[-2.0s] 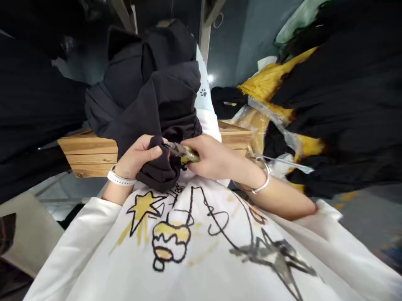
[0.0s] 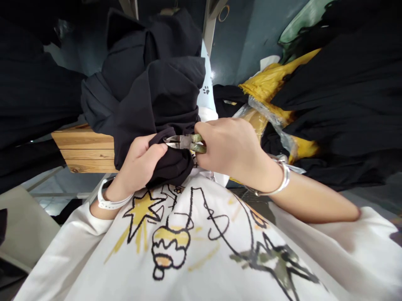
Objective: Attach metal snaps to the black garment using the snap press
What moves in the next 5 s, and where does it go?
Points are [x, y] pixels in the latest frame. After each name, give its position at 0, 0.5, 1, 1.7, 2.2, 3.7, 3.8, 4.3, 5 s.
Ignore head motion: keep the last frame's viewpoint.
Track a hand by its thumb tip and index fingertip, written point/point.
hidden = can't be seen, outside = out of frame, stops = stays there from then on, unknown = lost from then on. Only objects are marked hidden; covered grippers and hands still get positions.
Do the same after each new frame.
black garment: [150, 99] [150, 95] [142, 126] [150, 135] [162, 135] [164, 124] [164, 124] [165, 118] [160, 111]
green-handled pliers: [190, 143] [189, 150] [191, 166] [195, 173] [198, 160] [191, 165] [191, 165] [193, 164] [188, 156]
round metal snap: hidden [164, 138] [172, 148] [184, 157] [190, 146] [185, 147] [186, 147] [185, 152] [177, 142]
left hand: [162, 144]/[159, 155] [153, 131]/[156, 156] [163, 183]/[164, 161] [179, 171]/[175, 151] [187, 169]/[181, 179] [180, 168]/[181, 168] [179, 167]/[180, 168] [181, 168]/[183, 164] [167, 153]/[168, 159]
right hand: [202, 149]/[204, 146] [199, 157]/[198, 149] [197, 178]/[199, 174] [193, 184]/[199, 181] [198, 170]/[204, 167] [189, 179]/[193, 176] [188, 180]/[194, 176] [191, 173]/[197, 173] [189, 166]/[191, 160]

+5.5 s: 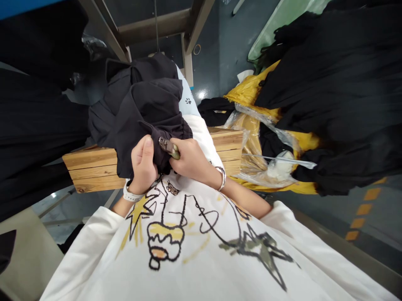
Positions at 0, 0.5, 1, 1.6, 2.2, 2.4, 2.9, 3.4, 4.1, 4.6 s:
green-handled pliers: [171, 149] [173, 147] [172, 144] [169, 134] [176, 120] [174, 131] [173, 136] [175, 138] [182, 135] [188, 118]
round metal snap: [162, 141] [160, 142] [157, 140] [157, 128] [149, 118] [151, 118] [166, 130] hidden hidden hidden
left hand: [148, 139]/[155, 151] [152, 133]/[157, 144] [153, 129]/[159, 137] [145, 115]/[157, 124] [140, 112]/[144, 125] [141, 118]/[144, 130] [153, 123]/[152, 137] [154, 124]/[154, 136] [149, 123]/[152, 135] [150, 127]/[146, 133]
right hand: [175, 157]/[177, 155] [178, 151]/[172, 146] [177, 146]/[173, 143] [172, 137]/[165, 131] [163, 124]/[166, 121] [175, 137]/[169, 133] [177, 142]/[172, 140] [176, 140]/[167, 138] [178, 138]/[167, 132] [181, 123]/[177, 117]

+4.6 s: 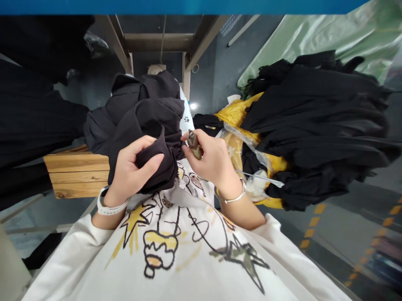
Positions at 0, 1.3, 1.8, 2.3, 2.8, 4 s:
green-handled pliers: [195, 145] [176, 127] [171, 125] [193, 92] [187, 80] [232, 77]
round metal snap: hidden [136, 111] [147, 125] [153, 108] [160, 90] hidden
left hand: [163, 155]/[157, 159] [144, 119]/[135, 117] [137, 109]/[152, 111] [165, 118]/[167, 104] [146, 97]/[154, 91] unknown
right hand: [187, 148]/[184, 142] [182, 126]/[175, 126] [179, 127]/[175, 126] [152, 124]/[163, 119] [184, 75]/[193, 90] [246, 78]/[219, 60]

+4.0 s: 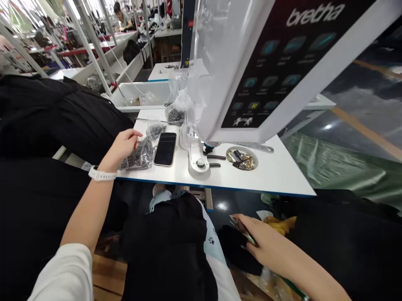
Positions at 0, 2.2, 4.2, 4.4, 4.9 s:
green-handled pliers: [244, 232] [253, 101] hidden hidden hidden
small metal snap part: hidden hidden hidden [218, 152] [203, 158]
left hand: [137, 138]/[143, 137] [183, 218]/[173, 202] [168, 228]/[163, 224] [168, 227]/[165, 220] [169, 225]/[165, 221]
right hand: [253, 240]/[231, 217] [285, 135]/[274, 133] [241, 134]/[238, 135] [216, 151]/[218, 154] [205, 157]/[203, 159]

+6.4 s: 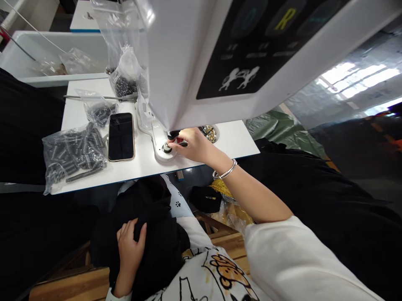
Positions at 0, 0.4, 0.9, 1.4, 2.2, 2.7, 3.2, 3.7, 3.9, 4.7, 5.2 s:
black garment: [143, 232] [143, 232] [143, 232] [143, 232] [143, 232] [143, 232] [143, 232] [143, 232] [145, 237] [208, 259] [155, 231]
small metal snap cap: hidden hidden hidden [189, 147] [171, 142] [168, 139] [168, 140] hidden hidden hidden hidden
left hand: [145, 224]/[141, 221] [145, 225]/[140, 222] [144, 226]/[141, 222] [144, 226]/[141, 222] [144, 227]/[140, 223] [143, 227]/[139, 223] [143, 227]/[139, 223] [138, 238]/[127, 233] [151, 282]/[138, 261] unknown
right hand: [171, 144]/[172, 147] [171, 144]/[172, 145] [186, 145]/[182, 143] [191, 149]/[188, 149] [169, 147]/[172, 143] [168, 144]/[167, 138] [176, 146]/[171, 136] [172, 176]/[165, 166] [158, 247]/[149, 221] [280, 274]/[261, 255] [179, 247]/[179, 248]

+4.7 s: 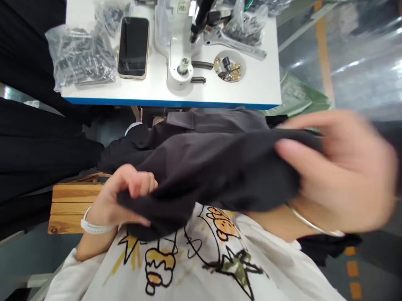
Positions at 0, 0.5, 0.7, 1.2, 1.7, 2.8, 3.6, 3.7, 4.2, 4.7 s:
black garment: [195, 171] [153, 156] [156, 157] [158, 155] [161, 142] [167, 116] stops
right hand: [262, 150]/[249, 141] [174, 151]/[173, 157] [174, 152]/[175, 155] [171, 141]/[171, 142] [181, 113]/[182, 118] [193, 47]/[196, 59] [190, 49]/[191, 60] stops

